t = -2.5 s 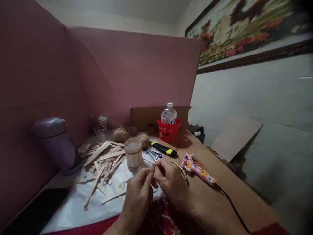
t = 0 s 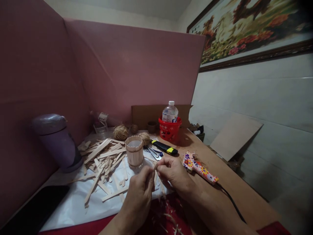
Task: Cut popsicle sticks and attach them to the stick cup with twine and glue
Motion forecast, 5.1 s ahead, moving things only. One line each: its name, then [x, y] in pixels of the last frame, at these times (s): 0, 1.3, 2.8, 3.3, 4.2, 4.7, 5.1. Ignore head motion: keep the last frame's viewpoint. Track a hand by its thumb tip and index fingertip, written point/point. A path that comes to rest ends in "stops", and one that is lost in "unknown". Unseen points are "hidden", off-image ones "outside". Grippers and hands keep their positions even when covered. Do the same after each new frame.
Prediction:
left hand: [158, 173]/[158, 181] [157, 169]/[156, 181] [159, 170]/[157, 178] [158, 170]/[158, 178] [157, 165]/[158, 176] [157, 166]/[160, 172] [159, 166]/[161, 174]
right hand: [157, 169]/[157, 170] [153, 168]/[157, 171] [153, 168]/[157, 171] [152, 169]/[157, 171] [155, 160]/[154, 162] [155, 162]/[157, 164] [155, 160]/[157, 164]

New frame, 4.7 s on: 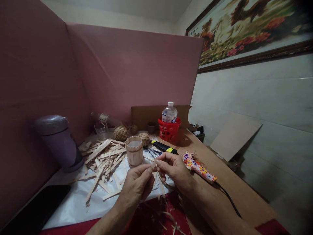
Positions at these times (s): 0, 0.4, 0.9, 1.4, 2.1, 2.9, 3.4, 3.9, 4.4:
left hand: [156, 165]/[160, 171] [158, 165]/[160, 173] [157, 166]/[159, 173] [157, 165]/[158, 175] [156, 166]/[158, 176] [154, 163]/[158, 175] [155, 163]/[153, 176] [156, 162]/[154, 176] [155, 162]/[150, 178]
right hand: [154, 161]/[156, 164] [155, 160]/[156, 163] [156, 161]/[157, 165] [155, 162]/[157, 166] [155, 162]/[157, 167] [155, 161]/[157, 170] [156, 161]/[155, 172] [157, 160]/[154, 170] [155, 162]/[155, 176]

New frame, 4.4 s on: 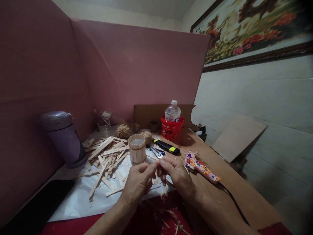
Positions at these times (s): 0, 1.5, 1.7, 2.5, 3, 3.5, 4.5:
short popsicle stick piece: [158, 163] [157, 167] [157, 167] [154, 172] [153, 173] [153, 168] [155, 166]
left hand: [158, 160]/[153, 176] [157, 164]/[157, 177] [156, 163]/[156, 176] [153, 169]/[154, 171] [157, 171]/[159, 176] [155, 160]/[159, 174] [159, 162]/[154, 173]
right hand: [159, 160]/[159, 174] [157, 163]/[158, 167] [160, 161]/[157, 165] [156, 165]/[156, 165] [158, 164]/[154, 165] [155, 163]/[157, 169] [156, 163]/[158, 168]

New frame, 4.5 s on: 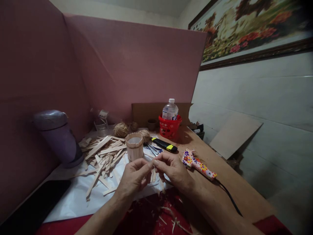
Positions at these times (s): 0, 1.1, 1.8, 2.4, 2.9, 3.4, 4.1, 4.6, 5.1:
gold-handled scissors: hidden [162, 168] [160, 162] [159, 156] [167, 143] [165, 144] [158, 155] [150, 160] [149, 160]
short popsicle stick piece: [152, 164] [152, 167] [150, 161] [128, 152] [140, 135] [138, 136] [136, 149] [137, 145] [138, 145]
popsicle stick cup: [134, 147] [134, 147] [134, 147] [134, 147] [139, 139] [137, 140] [136, 137] stops
left hand: [156, 160]/[151, 171] [150, 174]/[156, 165] [152, 159]/[147, 171] [134, 149]/[132, 142] [140, 137]/[137, 140] [138, 139]/[135, 139] [136, 143]/[137, 151] [139, 146]/[141, 156] [140, 147]/[142, 157]
right hand: [153, 161]/[155, 166] [159, 152]/[158, 156] [162, 161]/[163, 161] [159, 158]/[164, 153] [164, 146]/[165, 147] [162, 146]/[163, 148] [155, 156]/[151, 159] [156, 168]/[147, 168] [157, 168]/[145, 167]

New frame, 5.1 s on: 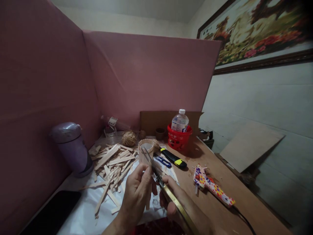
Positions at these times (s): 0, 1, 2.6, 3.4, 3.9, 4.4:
right hand: [175, 204]/[158, 191] [170, 209]/[152, 185] [158, 204]/[153, 193] [158, 204]/[153, 188] [155, 207]/[155, 192] [152, 210]/[157, 192]

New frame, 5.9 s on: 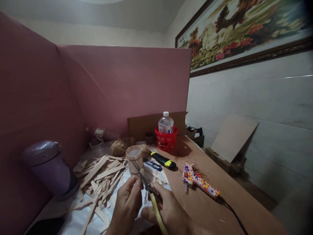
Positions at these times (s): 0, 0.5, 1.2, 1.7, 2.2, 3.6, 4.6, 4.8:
gold-handled scissors: [151, 193] [152, 191] [180, 169] [177, 169] [175, 171] [171, 176] [170, 174] [169, 173]
short popsicle stick piece: [141, 174] [135, 175] hidden hidden [151, 168] [154, 185] [154, 185] [155, 189]
left hand: [143, 178]/[141, 192] [138, 175]/[138, 187] [155, 166]/[157, 168] [160, 158]/[157, 154] [153, 164]/[152, 172] [156, 185]/[155, 194] [158, 186]/[158, 196] [158, 187]/[157, 199]
right hand: [138, 216]/[147, 201] [144, 205]/[149, 197] [168, 165]/[172, 168] [166, 168]/[169, 169] [160, 172]/[165, 169] [156, 179]/[162, 170] [156, 179]/[162, 169] [156, 182]/[162, 170]

